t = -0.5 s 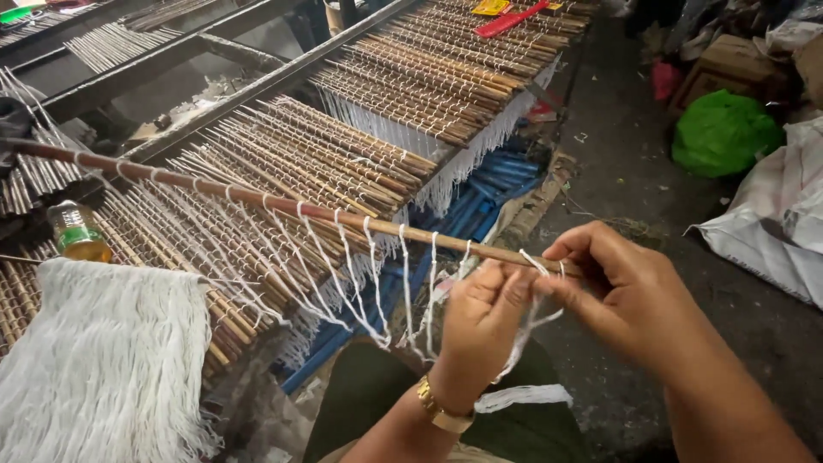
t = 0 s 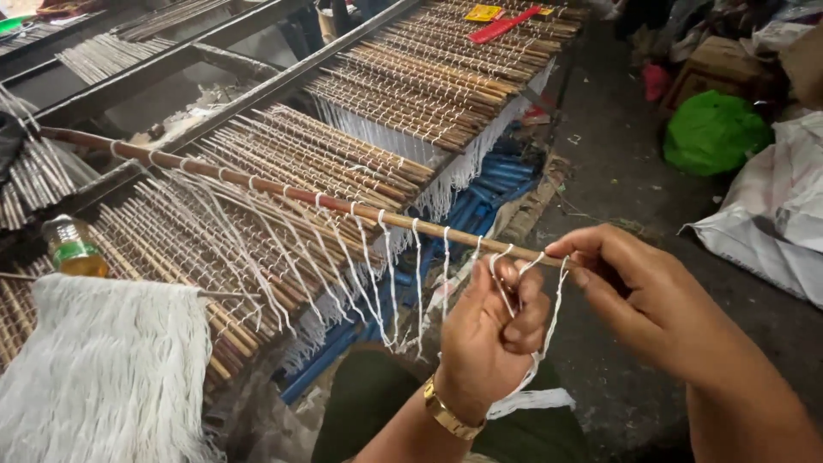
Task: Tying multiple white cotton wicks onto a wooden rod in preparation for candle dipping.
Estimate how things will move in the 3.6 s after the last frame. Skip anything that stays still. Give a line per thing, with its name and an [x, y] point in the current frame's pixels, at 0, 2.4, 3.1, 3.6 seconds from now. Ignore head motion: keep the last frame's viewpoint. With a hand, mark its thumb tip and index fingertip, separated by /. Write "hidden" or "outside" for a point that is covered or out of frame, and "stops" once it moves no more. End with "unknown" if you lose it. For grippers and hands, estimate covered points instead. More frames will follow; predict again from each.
wooden rod with tied wicks: [306, 197] [353, 142] [353, 142] hidden
left hand: [481, 261]/[515, 285] [406, 351]/[404, 351] [399, 347]/[393, 354] [397, 360]/[395, 370]
right hand: [574, 270]/[547, 256] [430, 154]/[430, 148] [346, 245]/[348, 235] [411, 208]/[410, 207]

